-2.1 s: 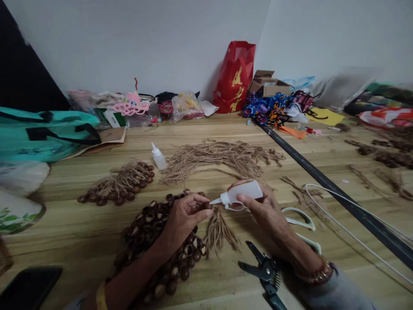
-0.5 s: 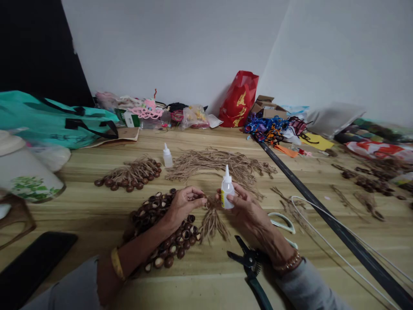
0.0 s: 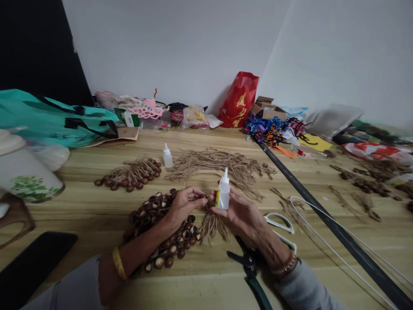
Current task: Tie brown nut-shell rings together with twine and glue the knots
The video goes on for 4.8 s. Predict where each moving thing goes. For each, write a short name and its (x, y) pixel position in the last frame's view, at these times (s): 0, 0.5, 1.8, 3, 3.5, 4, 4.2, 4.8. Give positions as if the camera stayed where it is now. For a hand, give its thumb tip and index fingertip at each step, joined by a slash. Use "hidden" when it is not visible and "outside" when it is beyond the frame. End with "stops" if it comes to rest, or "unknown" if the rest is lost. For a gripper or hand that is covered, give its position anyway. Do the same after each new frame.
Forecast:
white glue bottle with yellow label and tethered cap: (223, 192) (222, 192) (198, 270) (187, 258) stops
small knotted twine bundle with nut shell: (211, 221) (211, 221) (209, 218) (205, 217) (204, 218) (205, 214) (203, 213) (204, 218)
left hand: (209, 202)/(205, 197) (209, 201)/(205, 197) (208, 201)/(204, 198) (204, 196)/(202, 195) (204, 197)/(201, 196) (202, 196)/(199, 191) (203, 197)/(200, 192) (209, 204)/(208, 199)
right hand: (229, 194)/(221, 187) (229, 194)/(221, 183) (208, 301)/(190, 266) unknown

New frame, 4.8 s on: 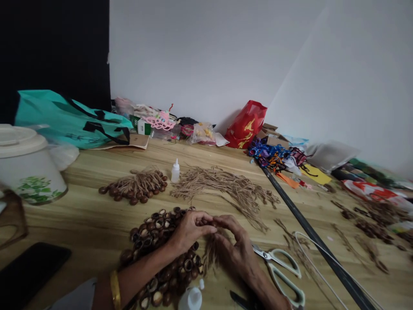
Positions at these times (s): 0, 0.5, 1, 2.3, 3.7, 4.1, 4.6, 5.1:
left hand: (218, 232)/(216, 225) (218, 228)/(216, 225) (219, 234)/(213, 229) (221, 236)/(217, 230) (217, 221)/(211, 235) (220, 230)/(213, 227) (220, 236)/(215, 227) (220, 235)/(216, 230)
right hand: (217, 235)/(214, 224) (217, 234)/(214, 227) (217, 235)/(215, 230) (216, 237)/(216, 230) (221, 236)/(221, 232) (220, 234)/(220, 231) (217, 236)/(219, 233) (218, 236)/(218, 234)

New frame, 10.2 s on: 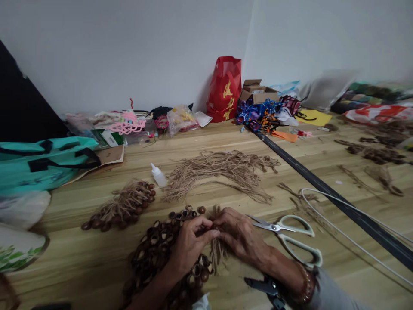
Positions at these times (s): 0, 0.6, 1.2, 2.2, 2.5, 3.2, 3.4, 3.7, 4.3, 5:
left hand: (218, 233)/(215, 233) (215, 229)/(216, 231) (207, 221)/(212, 225) (212, 226)/(214, 224) (212, 227)/(213, 227) (210, 225)/(213, 226) stops
right hand: (216, 233)/(214, 232) (213, 234)/(214, 227) (206, 226)/(207, 223) (209, 230)/(207, 223) (210, 229)/(208, 226) (210, 230)/(207, 223) (210, 230)/(205, 221) (209, 230)/(205, 220) (220, 213)/(222, 222) (209, 231)/(203, 217)

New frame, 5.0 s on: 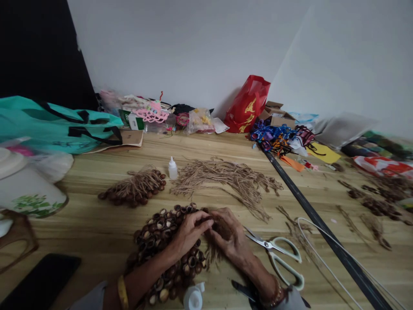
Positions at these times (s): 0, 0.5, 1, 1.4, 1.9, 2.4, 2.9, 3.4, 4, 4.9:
left hand: (213, 222)/(215, 225) (215, 226)/(213, 224) (212, 219)/(209, 227) (211, 217)/(204, 235) (209, 216)/(213, 221) (207, 213)/(204, 234) (210, 225)/(201, 228) (214, 226)/(212, 228) (214, 229)/(212, 229) (213, 222)/(215, 224)
right hand: (212, 230)/(210, 216) (213, 227)/(213, 222) (215, 223)/(217, 220) (215, 224)/(216, 222) (216, 224)/(217, 222) (215, 223)/(217, 221) (215, 224)/(217, 222) (213, 227)/(213, 224) (213, 229)/(212, 226) (213, 227)/(214, 223)

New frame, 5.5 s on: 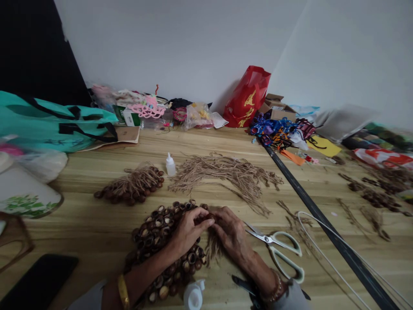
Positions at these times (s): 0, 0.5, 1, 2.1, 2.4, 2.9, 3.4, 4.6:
right hand: (213, 224)/(207, 215) (224, 214)/(224, 220) (214, 222)/(213, 214) (212, 224)/(209, 218) (212, 224)/(209, 219) (212, 225)/(209, 219) (212, 225)/(209, 220) (230, 208)/(228, 223)

